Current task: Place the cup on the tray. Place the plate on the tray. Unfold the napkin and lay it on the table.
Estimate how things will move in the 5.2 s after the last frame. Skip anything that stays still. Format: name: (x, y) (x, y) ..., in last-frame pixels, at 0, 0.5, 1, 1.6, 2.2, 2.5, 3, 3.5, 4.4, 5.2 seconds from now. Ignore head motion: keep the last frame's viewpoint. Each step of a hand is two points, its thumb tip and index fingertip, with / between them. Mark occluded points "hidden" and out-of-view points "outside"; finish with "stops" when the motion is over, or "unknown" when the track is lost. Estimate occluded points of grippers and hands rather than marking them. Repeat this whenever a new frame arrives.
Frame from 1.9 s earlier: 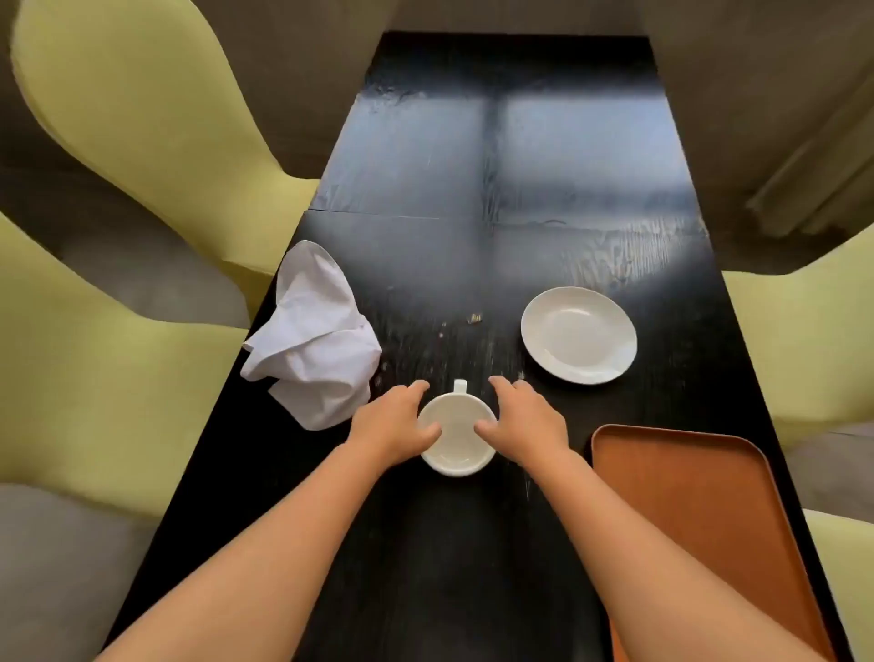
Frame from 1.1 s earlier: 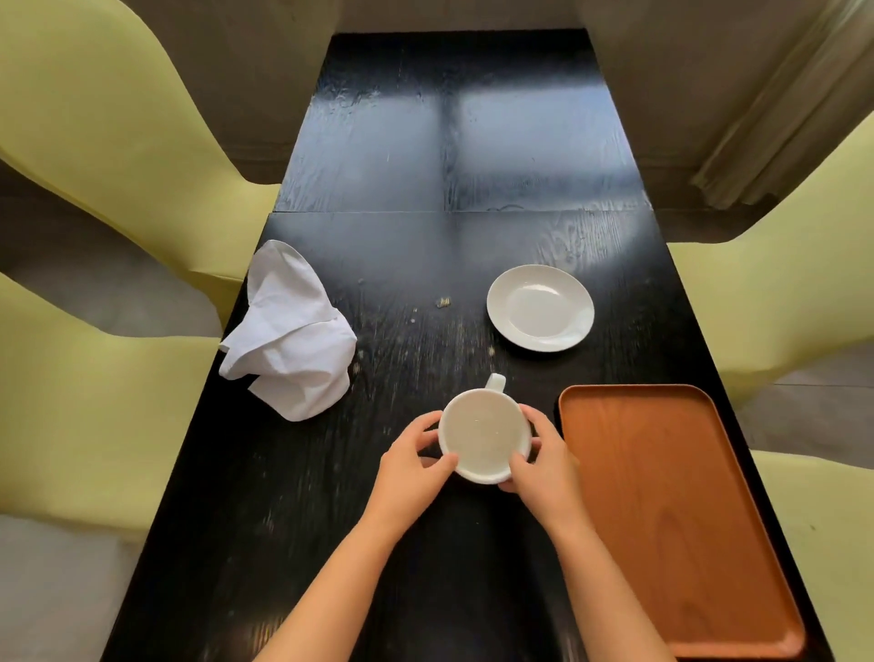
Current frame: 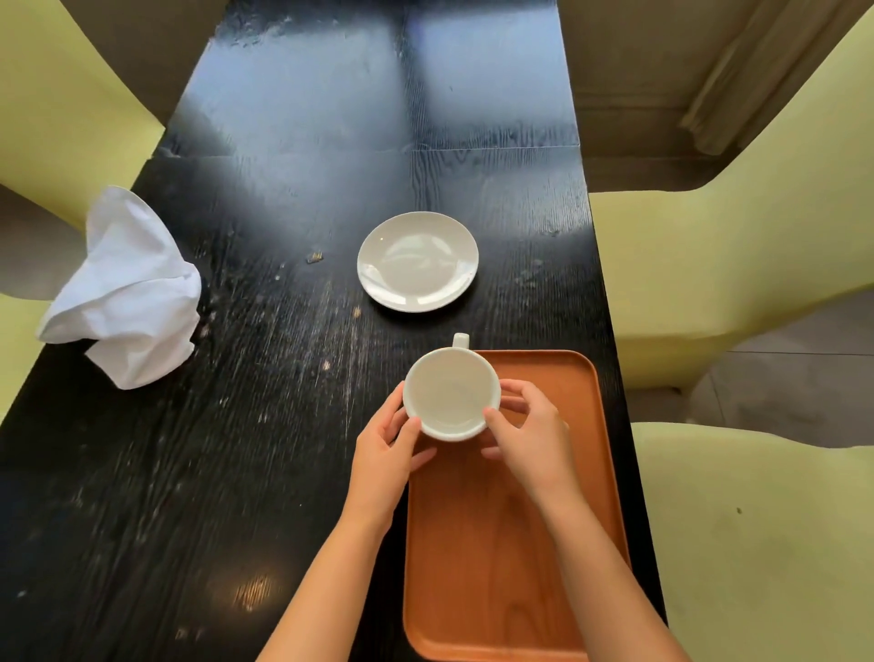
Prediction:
white plate: (418, 261) (418, 261) (418, 261) (416, 264) (413, 257) (462, 423) (502, 573) (488, 544) (488, 527) (488, 527)
left hand: (421, 414)/(414, 373) (404, 380)/(408, 370) (370, 249)/(355, 237) (362, 270)/(362, 268) (334, 277)/(328, 237) (365, 440)/(360, 385) (418, 570)/(421, 522) (410, 544)/(416, 501) (388, 544)/(377, 502) outside
right hand: (485, 407)/(493, 380) (487, 354)/(495, 342) (456, 241)/(468, 212) (466, 254)/(471, 241) (498, 255)/(489, 214) (564, 425)/(564, 378) (587, 588)/(592, 546) (562, 554)/(564, 521) (552, 553)/(557, 516) outside/(2, 477)

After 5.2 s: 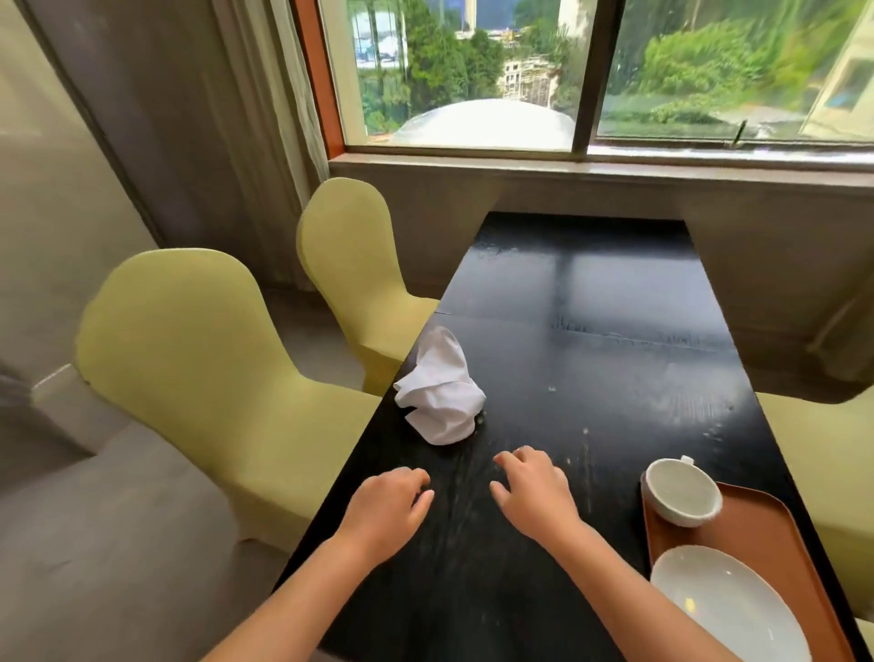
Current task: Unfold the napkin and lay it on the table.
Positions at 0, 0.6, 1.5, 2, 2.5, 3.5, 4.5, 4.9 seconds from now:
white cloth napkin: (440, 389) (440, 389) (420, 388) (438, 369) (481, 388) (493, 335) (479, 507) (476, 541)
left hand: (434, 484)/(432, 477) (393, 386)/(390, 372) (410, 366)/(418, 358) (415, 302)/(414, 300) (412, 353)/(402, 352) (391, 350)/(393, 349) (343, 612)/(354, 597) (342, 640)/(342, 646)
right hand: (490, 473)/(496, 451) (443, 380)/(448, 356) (432, 369)/(429, 370) (456, 304)/(455, 313) (528, 313)/(529, 315) (595, 388)/(589, 380) outside outside

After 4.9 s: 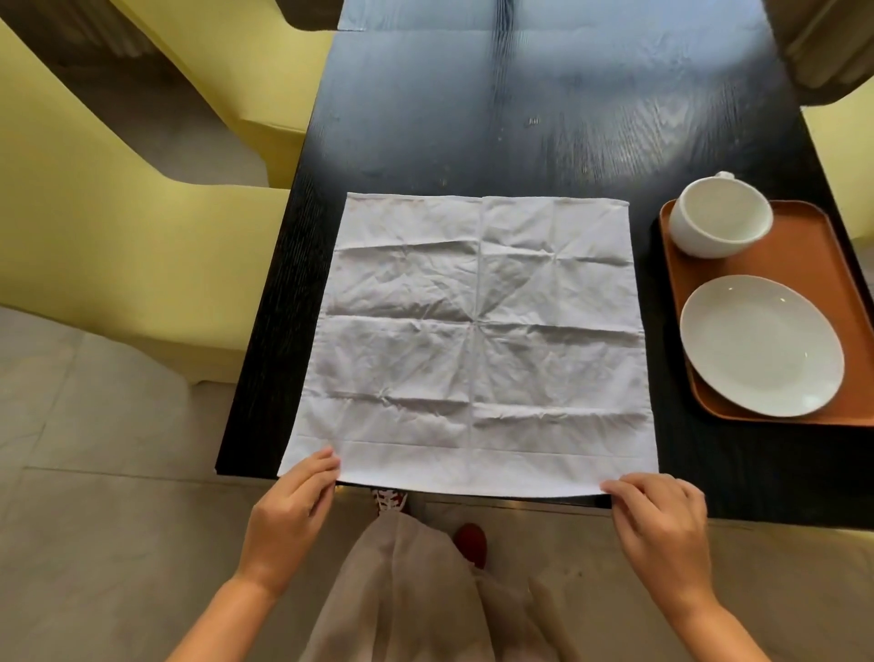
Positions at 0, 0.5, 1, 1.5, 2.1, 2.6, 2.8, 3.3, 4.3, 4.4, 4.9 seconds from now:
left hand: (338, 475)/(340, 474) (481, 439)/(484, 393) (373, 395)/(352, 360) (455, 363)/(457, 320) (464, 308)/(466, 273) (476, 242)/(477, 211) (442, 225)/(439, 193) (391, 212)/(377, 180) (435, 486)/(459, 451) (438, 476)/(453, 453) (393, 434)/(400, 431)
right hand: (621, 493)/(610, 486) (490, 435)/(510, 388) (601, 421)/(632, 383) (496, 362)/(501, 325) (480, 314)/(490, 281) (491, 243)/(496, 208) (528, 227)/(539, 189) (578, 218)/(600, 184) (513, 503)/(502, 450) (515, 503)/(504, 457) (566, 460)/(557, 449)

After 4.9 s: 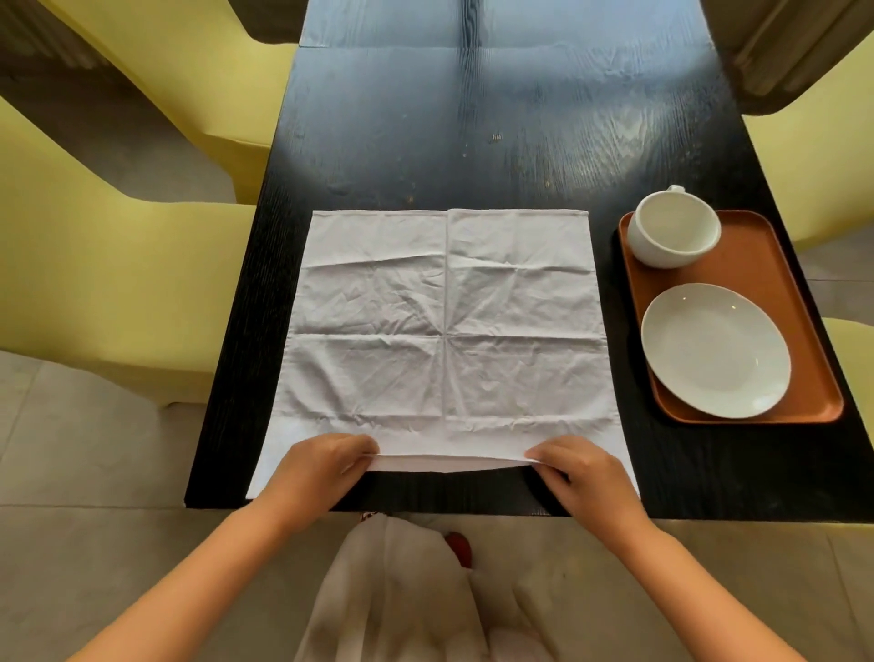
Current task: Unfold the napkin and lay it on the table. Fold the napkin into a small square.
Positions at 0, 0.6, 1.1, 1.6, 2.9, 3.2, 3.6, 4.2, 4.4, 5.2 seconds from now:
white cloth napkin: (445, 337) (445, 302) (447, 293) (449, 294) (445, 288) (446, 276) stops
left hand: (367, 458)/(373, 454) (303, 280)/(306, 275) (315, 212)/(316, 210) (319, 213)/(321, 212) (341, 233)/(323, 202) (445, 283)/(445, 254) (410, 298)/(405, 261) (363, 296)/(335, 263) (466, 307)/(455, 259) (493, 315)/(489, 272)
right hand: (538, 473)/(529, 463) (573, 279)/(571, 281) (567, 216)/(566, 221) (570, 211)/(570, 216) (540, 235)/(565, 204) (445, 289)/(455, 252) (489, 296)/(505, 260) (550, 294)/(587, 264) (564, 323)/(603, 292) (595, 286)/(595, 282)

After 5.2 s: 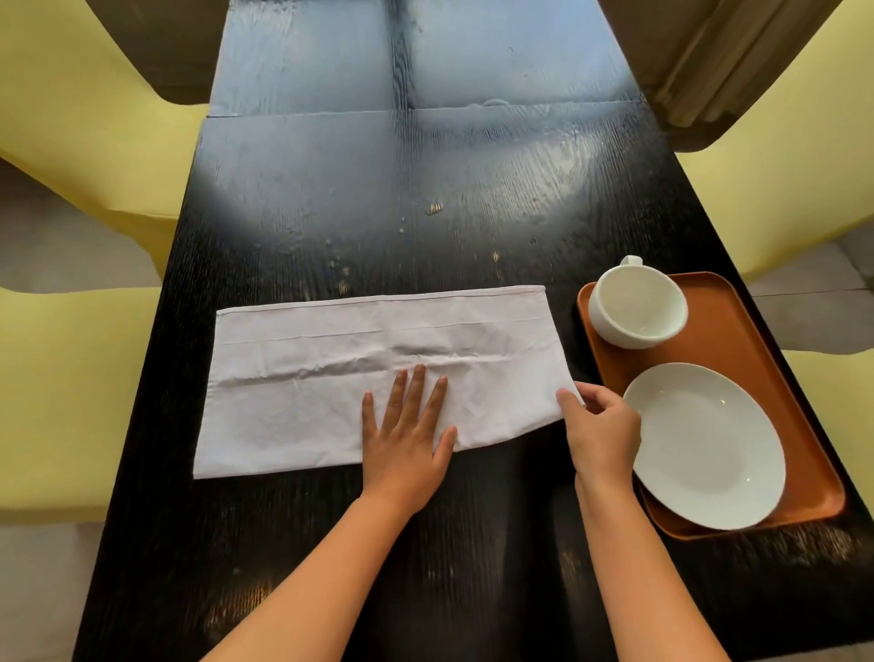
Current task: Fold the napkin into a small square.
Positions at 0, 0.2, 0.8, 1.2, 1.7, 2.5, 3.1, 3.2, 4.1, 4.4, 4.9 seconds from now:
white cloth napkin: (392, 379) (369, 377) (312, 362) (294, 378) (289, 383) (275, 377) (299, 386) (294, 382) stops
left hand: (451, 424)/(441, 374) (433, 345)/(446, 352) (288, 296)/(295, 299) (220, 337)/(223, 340) (209, 347)/(213, 351) (238, 317)/(246, 280) (239, 339)/(235, 303) (223, 336)/(211, 299) (237, 486)/(227, 419) (206, 462)/(222, 461) (209, 475)/(223, 466)
right hand: (563, 386)/(562, 380) (525, 368)/(519, 365) (271, 407)/(272, 392) (207, 464)/(201, 440) (207, 479)/(195, 465) (264, 333)/(278, 297) (354, 313)/(372, 272) (361, 312)/(389, 274) (345, 447)/(369, 385) (371, 444)/(369, 419) (401, 425)/(394, 435)

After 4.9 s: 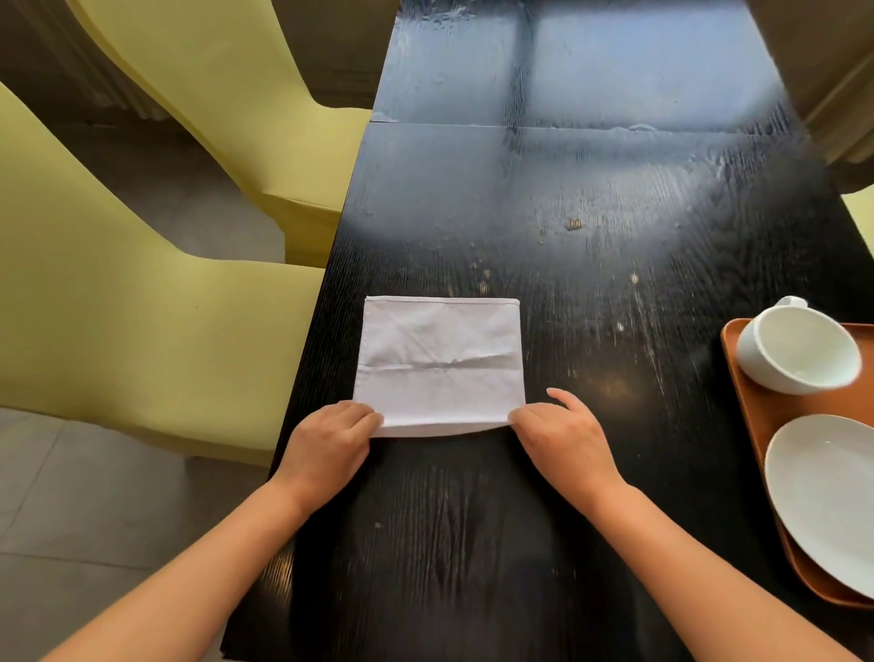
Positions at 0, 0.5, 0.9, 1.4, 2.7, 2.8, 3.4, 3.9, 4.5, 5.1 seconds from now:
white cloth napkin: (441, 366) (522, 488) (561, 558) (561, 520) (552, 502) (552, 502) (554, 502) (559, 505) (556, 502) (524, 490)
left hand: (362, 437)/(373, 431) (442, 550)/(439, 546) (444, 605)/(458, 595) (472, 462)/(472, 451) (545, 516)/(547, 458) (536, 511)/(530, 447) (481, 489)/(475, 435) (548, 520)/(548, 462) (543, 518)/(542, 458) (497, 477)/(513, 447)
right hand: (536, 426)/(531, 435) (628, 578)/(621, 576) outside/(671, 659) (667, 500)/(667, 513) (562, 517)/(574, 466) (577, 517)/(592, 466) (636, 505)/(678, 467) (643, 515)/(681, 472) (630, 511)/(623, 516) (531, 493)/(504, 495)

